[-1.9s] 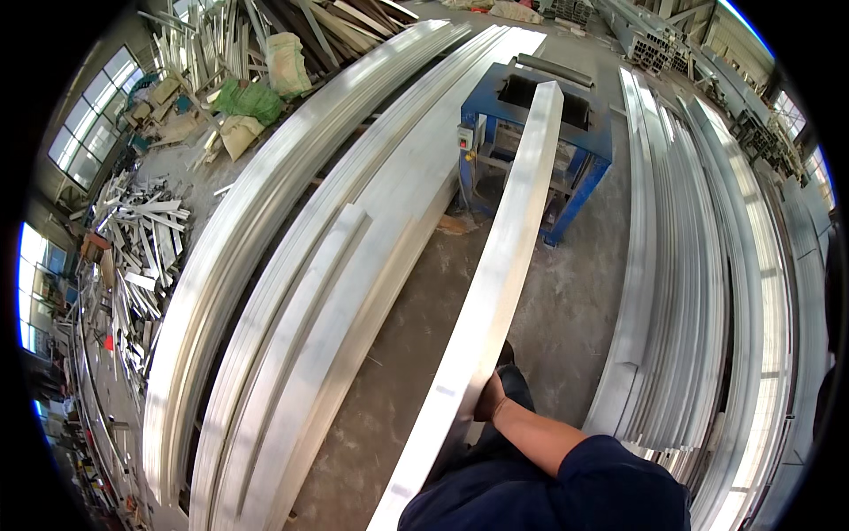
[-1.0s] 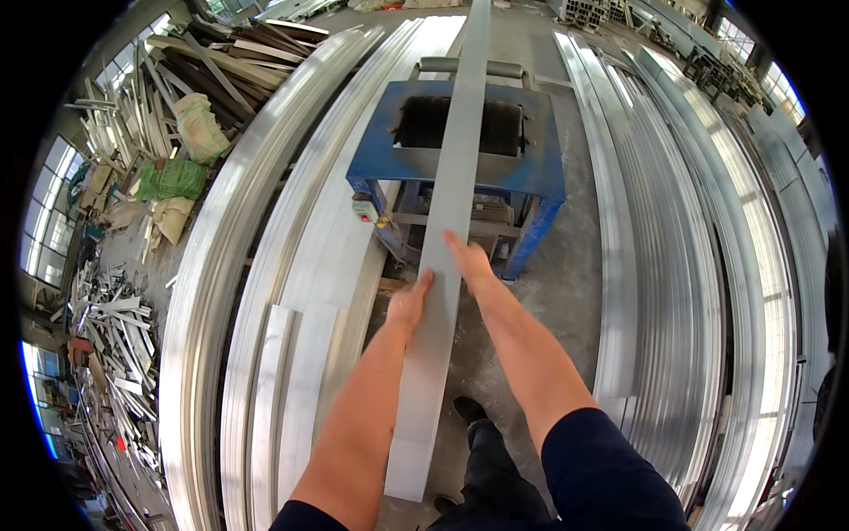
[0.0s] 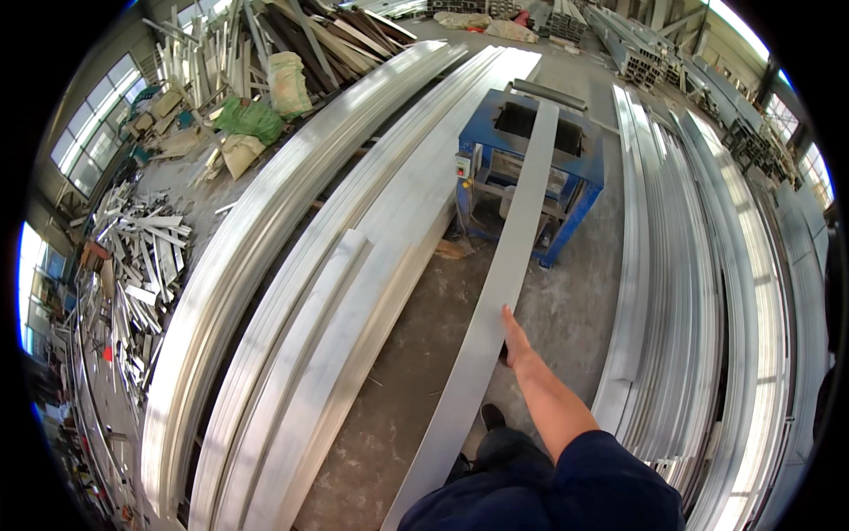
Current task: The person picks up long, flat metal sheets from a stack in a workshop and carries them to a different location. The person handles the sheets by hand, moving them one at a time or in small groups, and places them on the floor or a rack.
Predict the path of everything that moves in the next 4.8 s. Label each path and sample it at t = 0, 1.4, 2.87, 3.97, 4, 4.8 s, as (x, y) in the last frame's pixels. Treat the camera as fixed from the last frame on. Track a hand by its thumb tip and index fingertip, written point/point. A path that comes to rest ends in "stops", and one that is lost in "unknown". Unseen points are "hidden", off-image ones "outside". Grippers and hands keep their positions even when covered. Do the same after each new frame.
long silver aluminium profile: (495, 308) (356, 241) (515, 189) (487, 340) (484, 341) (522, 227)
right hand: (503, 309)/(489, 317) (533, 250)/(518, 143) (502, 214)/(505, 224) (489, 386)/(458, 386) (490, 385)/(459, 379) (508, 270)/(523, 272)

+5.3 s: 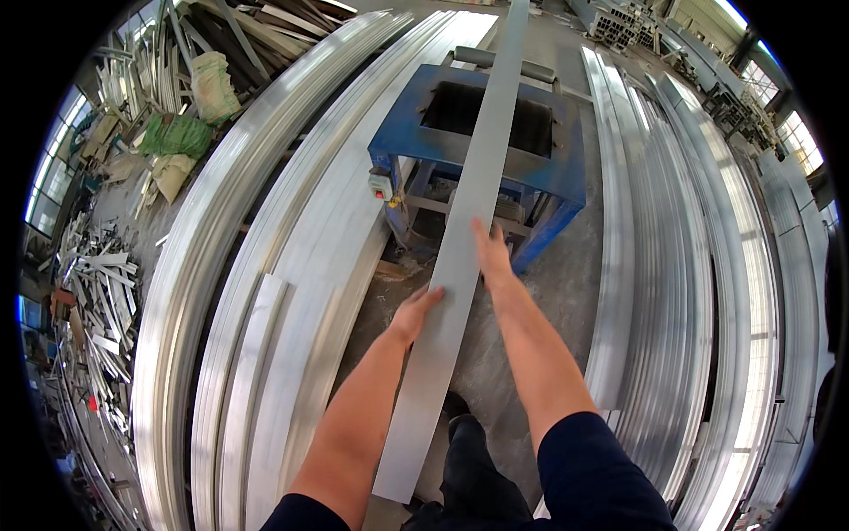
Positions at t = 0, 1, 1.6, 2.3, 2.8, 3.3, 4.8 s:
long silver aluminium profile: (472, 212) (425, 419) (463, 268) (455, 292) (426, 426) (417, 400) (412, 428)
left hand: (443, 288)/(438, 283) outside (419, 422)/(414, 412) (410, 424)/(404, 409) outside outside outside
right hand: (473, 220)/(495, 224) (413, 493)/(386, 492) (451, 349)/(464, 337) (435, 371)/(452, 354) (400, 497)/(378, 496) (419, 443)/(392, 442) (381, 521)/(395, 497)

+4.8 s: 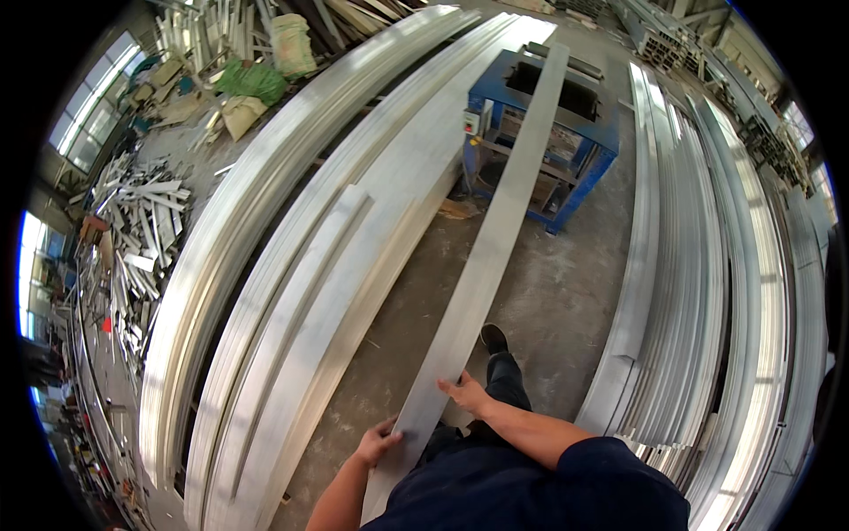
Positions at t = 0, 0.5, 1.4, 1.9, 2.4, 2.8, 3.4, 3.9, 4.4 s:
long silver aluminium profile: (483, 279) (441, 353) (296, 406) (283, 413) (369, 253) stops
left hand: (402, 435)/(400, 422) outside/(346, 521) (266, 525)/(247, 510) (254, 474)/(249, 465) (277, 460)/(270, 452) (286, 433)/(281, 431) (414, 338)/(401, 335) (566, 307)/(555, 297) (621, 272)/(610, 262)
right hand: (439, 378)/(451, 364) (453, 321)/(445, 327) (306, 380)/(304, 388) (346, 407)/(366, 400) (377, 474)/(397, 473) (466, 488)/(480, 487) (582, 485)/(586, 488) (693, 393)/(706, 399) (719, 297)/(732, 301)

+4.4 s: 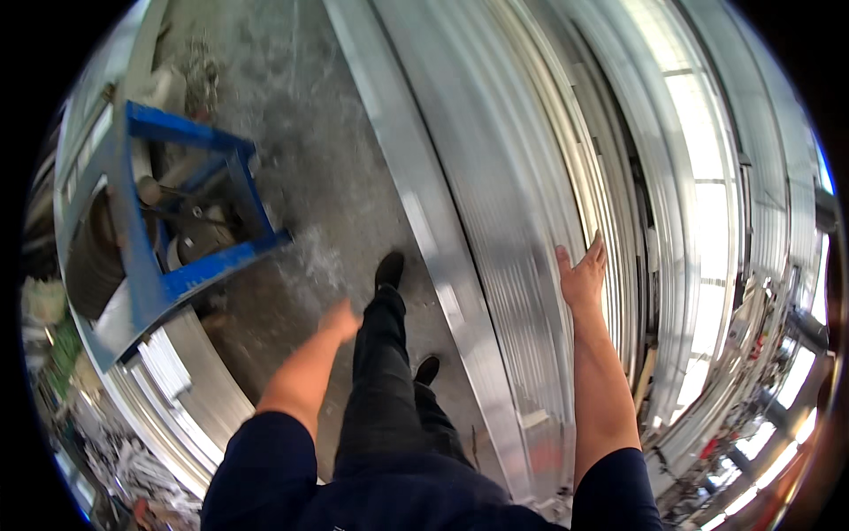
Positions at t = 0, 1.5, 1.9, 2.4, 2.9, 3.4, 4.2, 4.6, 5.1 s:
long silver aluminium profile: hidden (302, 399) (386, 500) (327, 517) (221, 453) (164, 425) (276, 488) (274, 487) (190, 421)
left hand: (362, 317)/(345, 300) (349, 527)/(298, 507) outside outside (330, 528)/(336, 521) (198, 469)/(217, 458) outside outside (255, 488)/(260, 472)
right hand: (562, 250)/(602, 232) (353, 285)/(310, 297) (383, 421)/(360, 426) (318, 527)/(314, 510) (223, 465)/(239, 439) (146, 406)/(162, 396) (308, 524)/(304, 528) (299, 513)/(293, 513) (254, 491)/(254, 463)

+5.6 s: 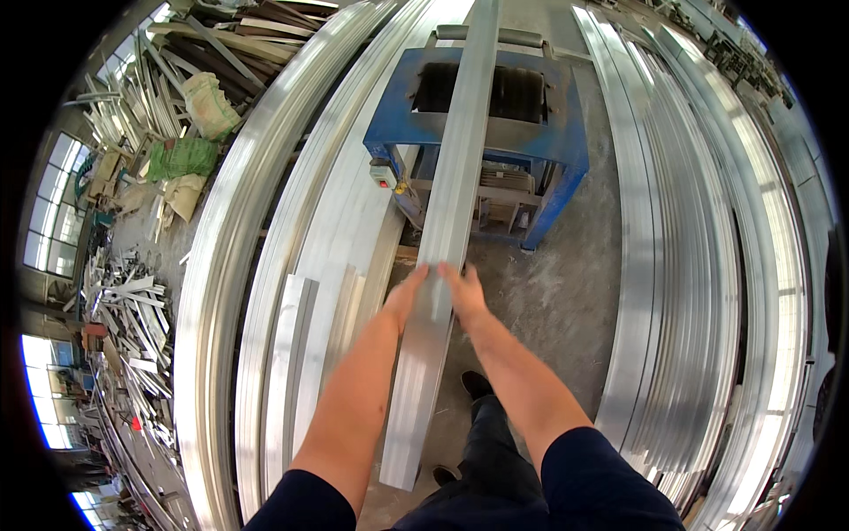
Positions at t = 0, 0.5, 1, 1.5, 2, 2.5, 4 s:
long silver aluminium profile: (454, 199) (434, 343) (425, 396) (444, 270) (464, 229) (440, 373) (453, 230)
left hand: (424, 265)/(433, 279) outside outside (404, 414)/(413, 409) (443, 274)/(455, 284) outside (430, 324)/(431, 322)
right hand: (443, 264)/(458, 264) (428, 454)/(406, 472) (426, 480)/(406, 483) (413, 430)/(432, 399) (456, 293)/(472, 282) (424, 405)/(402, 413) (437, 337)/(464, 328)

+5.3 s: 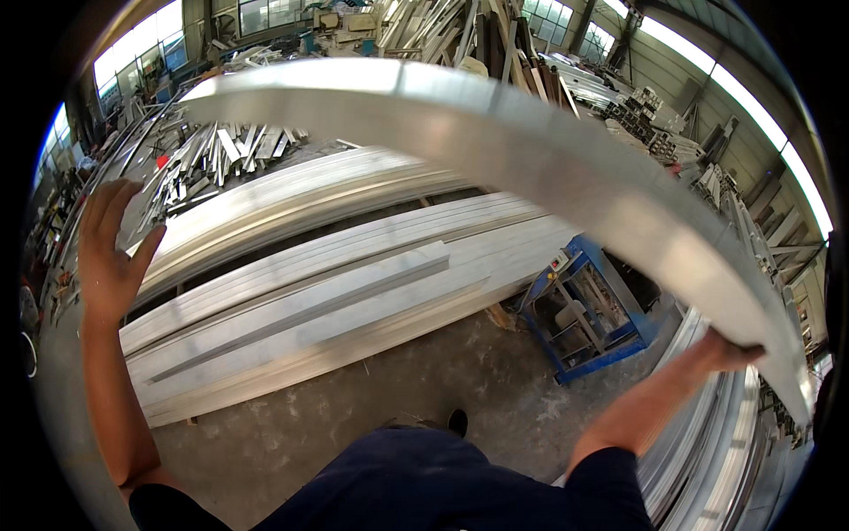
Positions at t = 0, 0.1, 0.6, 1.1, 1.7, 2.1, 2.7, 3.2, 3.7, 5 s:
long silver aluminium profile: (557, 166) (619, 138) (621, 89) (615, 18) (568, 300) (525, 357) (559, 335) (602, 303) (559, 330) (536, 352)
left hand: (140, 228)/(129, 188) (142, 236)/(132, 201) (122, 232)/(114, 200) unknown
right hand: (761, 342)/(759, 312) (805, 348)/(805, 322) unknown

